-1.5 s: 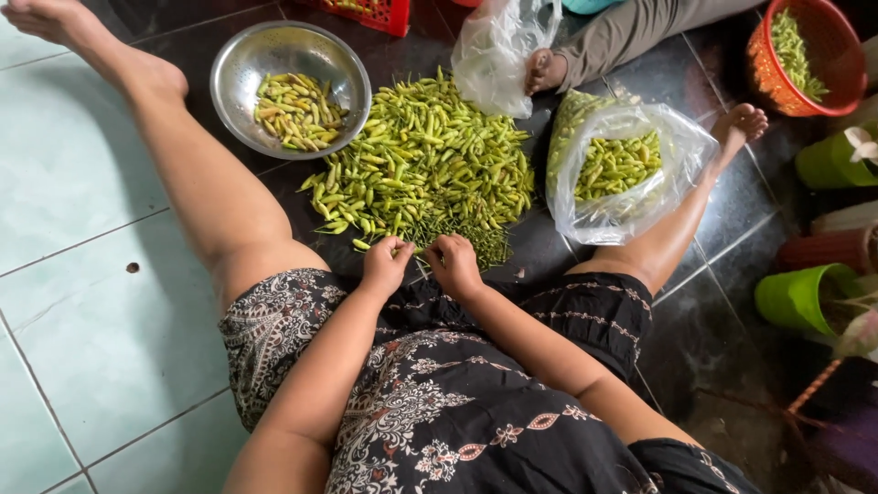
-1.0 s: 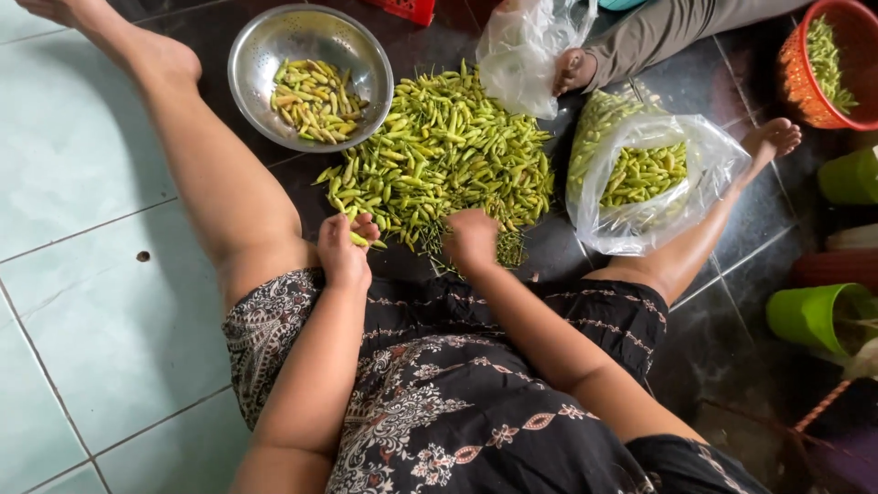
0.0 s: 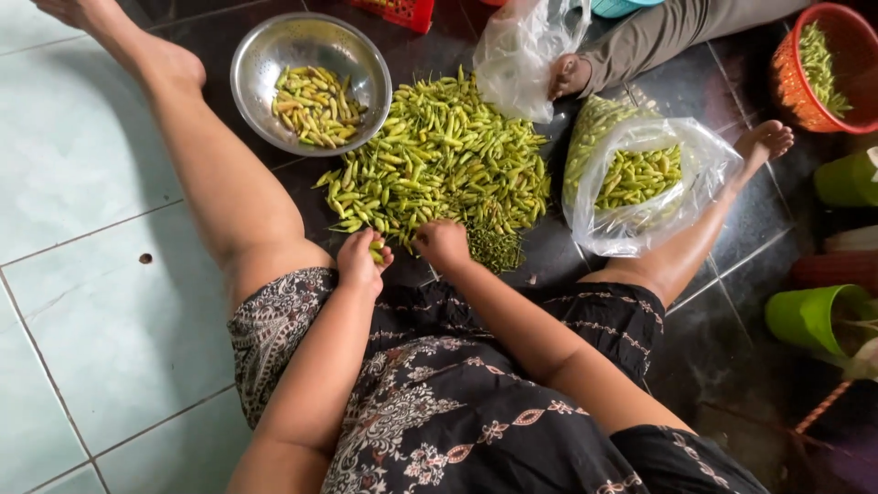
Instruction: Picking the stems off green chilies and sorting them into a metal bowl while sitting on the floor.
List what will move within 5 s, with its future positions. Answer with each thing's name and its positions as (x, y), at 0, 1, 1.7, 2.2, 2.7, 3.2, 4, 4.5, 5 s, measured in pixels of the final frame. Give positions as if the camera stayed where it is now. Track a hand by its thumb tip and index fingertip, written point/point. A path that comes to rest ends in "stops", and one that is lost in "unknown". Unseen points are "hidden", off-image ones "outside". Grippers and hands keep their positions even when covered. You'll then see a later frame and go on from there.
handful of green chilies: (376, 251) (397, 268) (391, 265) (387, 263) (400, 275) (396, 271) (391, 263) (403, 279) (403, 281)
left hand: (367, 225)/(374, 234) (410, 244)/(408, 249) (408, 249)/(408, 253) (390, 243)/(397, 245) (416, 256)/(412, 259) (392, 237)/(391, 244) (399, 237)/(396, 238) (425, 262)/(420, 264) (422, 261)/(419, 265)
right hand: (414, 243)/(422, 239) (410, 253)/(412, 246) (455, 233)/(458, 239) (417, 251)/(425, 247) (424, 261)/(427, 263) (449, 236)/(454, 243) (413, 236)/(414, 236) (424, 244)/(429, 251) (428, 245)/(430, 250)

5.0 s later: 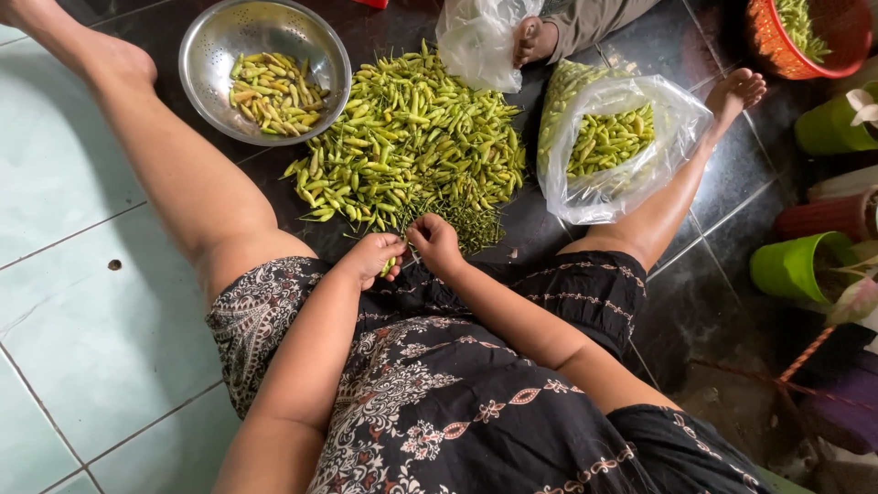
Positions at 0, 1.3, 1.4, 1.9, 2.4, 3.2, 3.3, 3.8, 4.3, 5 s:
handful of green chilies: (388, 266) (379, 249) (379, 252) (380, 236) (355, 226) (387, 257) (388, 264) (390, 262) (386, 252) (386, 266)
left hand: (407, 245)/(404, 250) (390, 221)/(388, 226) (395, 228)/(391, 230) (399, 234)/(396, 240) (349, 207)/(355, 202) (398, 231)/(398, 235) (406, 246)/(403, 245) (407, 249)/(405, 247) (399, 232)/(398, 230) (408, 251)/(405, 250)
right hand: (410, 228)/(413, 233) (410, 231)/(413, 233) (408, 233)/(412, 234) (412, 233)/(422, 245) (394, 231)/(396, 220) (410, 234)/(412, 233) (411, 245)/(413, 242) (427, 228)/(434, 231) (425, 201)/(432, 197) (415, 260)/(415, 258)

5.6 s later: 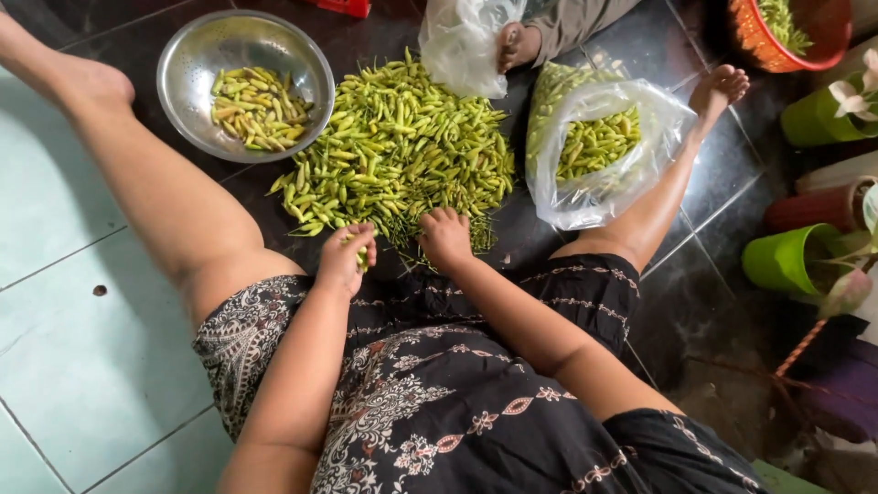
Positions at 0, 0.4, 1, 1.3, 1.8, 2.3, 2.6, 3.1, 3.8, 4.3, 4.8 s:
handful of green chilies: (362, 255) (357, 251) (337, 239) (324, 240) (363, 257) (388, 276) (390, 275) (383, 268) stops
left hand: (372, 231)/(370, 227) (361, 228)/(361, 220) (324, 212)/(335, 216) (309, 212)/(318, 217) (373, 227)/(371, 231) (409, 270)/(403, 274) (409, 267)/(405, 269) (396, 251)/(398, 250) (399, 246)/(397, 251) (403, 251)/(396, 256) (399, 245)/(395, 249)
right hand: (420, 237)/(424, 228) (391, 228)/(397, 224) (370, 210)/(367, 210) (354, 234)/(357, 235) (403, 218)/(407, 220) (409, 258)/(414, 258) (432, 235)/(432, 226) (420, 210)/(428, 209) (405, 244)/(403, 242) (401, 244)/(408, 249) (396, 236)/(410, 247)

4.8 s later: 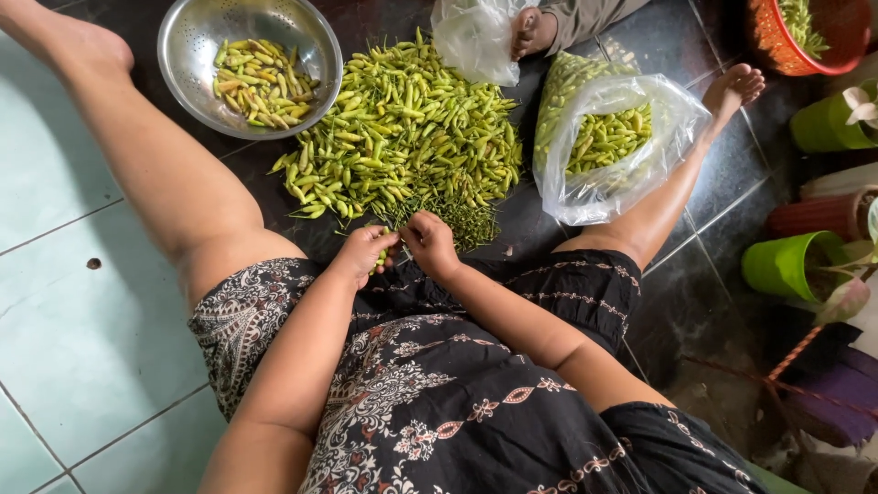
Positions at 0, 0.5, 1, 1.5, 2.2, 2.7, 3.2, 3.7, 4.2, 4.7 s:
left hand: (399, 234)/(394, 238) (388, 231)/(392, 234) (390, 230)/(391, 223) (400, 237)/(394, 231) (400, 237)/(394, 231) (393, 235)/(393, 233) (400, 245)/(396, 240) (397, 248)/(397, 240) (403, 238)/(404, 228) (613, 103)/(587, 121)
right hand: (398, 225)/(411, 236) (413, 163)/(424, 161) (415, 202)/(417, 196) (401, 239)/(404, 222) (405, 235)/(407, 227) (408, 237)/(410, 237) (407, 237)/(412, 240) (447, 216)/(455, 220) (487, 252)/(489, 241) (486, 253)/(492, 251)

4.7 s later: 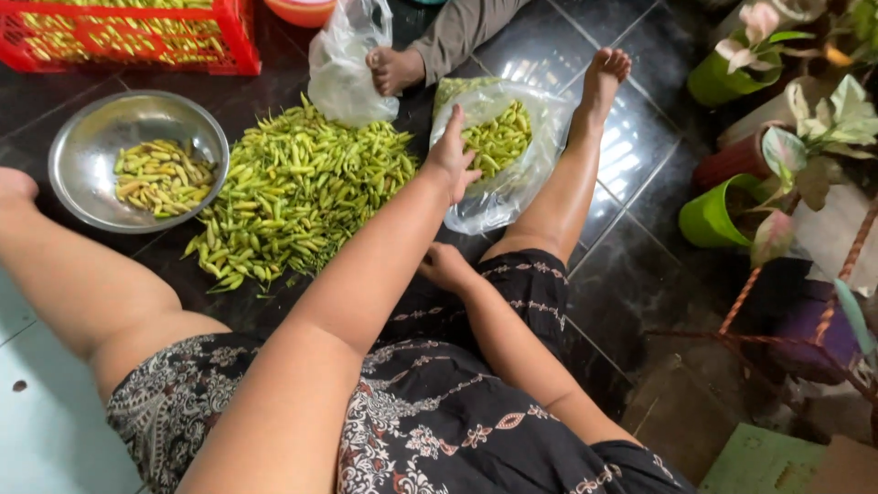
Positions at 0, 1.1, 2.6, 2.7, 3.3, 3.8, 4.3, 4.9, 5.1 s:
few yellowish chilies: hidden hidden (346, 283) (345, 286) (343, 282) (322, 294) (330, 286) (336, 283) (336, 283)
left hand: (459, 99)/(456, 120) (301, 283)/(295, 280) (337, 279)/(341, 284) (347, 289)/(347, 288) (343, 284)/(345, 288) (330, 280)/(334, 284) (347, 280)/(348, 279) (351, 285)/(348, 283) (352, 285)/(349, 283)
right hand: (413, 268)/(420, 264) (390, 235)/(393, 228) (354, 285)/(355, 280) (351, 290)/(352, 283) (371, 259)/(369, 254) (385, 215)/(395, 214) (356, 261)/(357, 257) (347, 274)/(356, 276) (348, 272)/(355, 276)

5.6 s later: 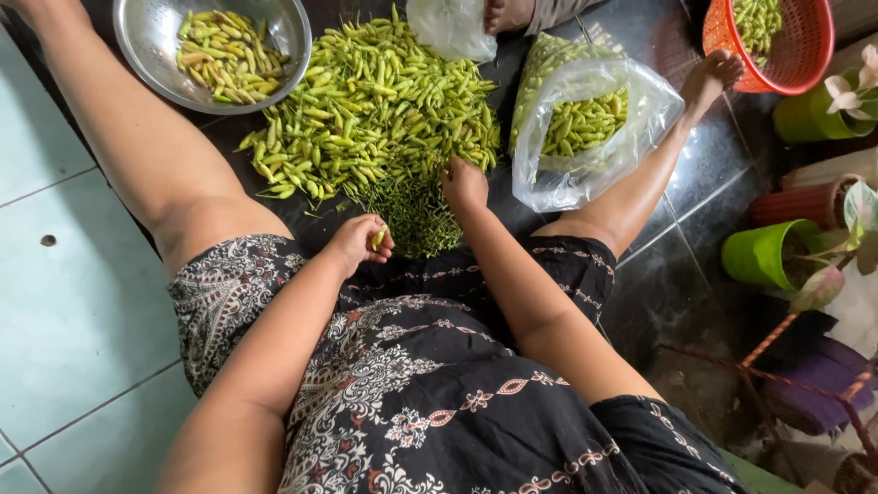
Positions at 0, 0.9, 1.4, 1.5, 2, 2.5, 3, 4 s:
left hand: (381, 224)/(386, 231) (401, 236)/(398, 237) (397, 236)/(392, 239) (393, 227)/(393, 234) (386, 221)/(392, 232) (379, 216)/(385, 222) (396, 223)/(396, 219) (279, 86)/(288, 124)
right hand: (446, 174)/(448, 170) (407, 231)/(409, 227) (423, 212)/(431, 214) (428, 211)/(428, 204) (446, 168)/(445, 170) (449, 178)/(452, 163) (418, 205)/(423, 210) (427, 220)/(427, 204)

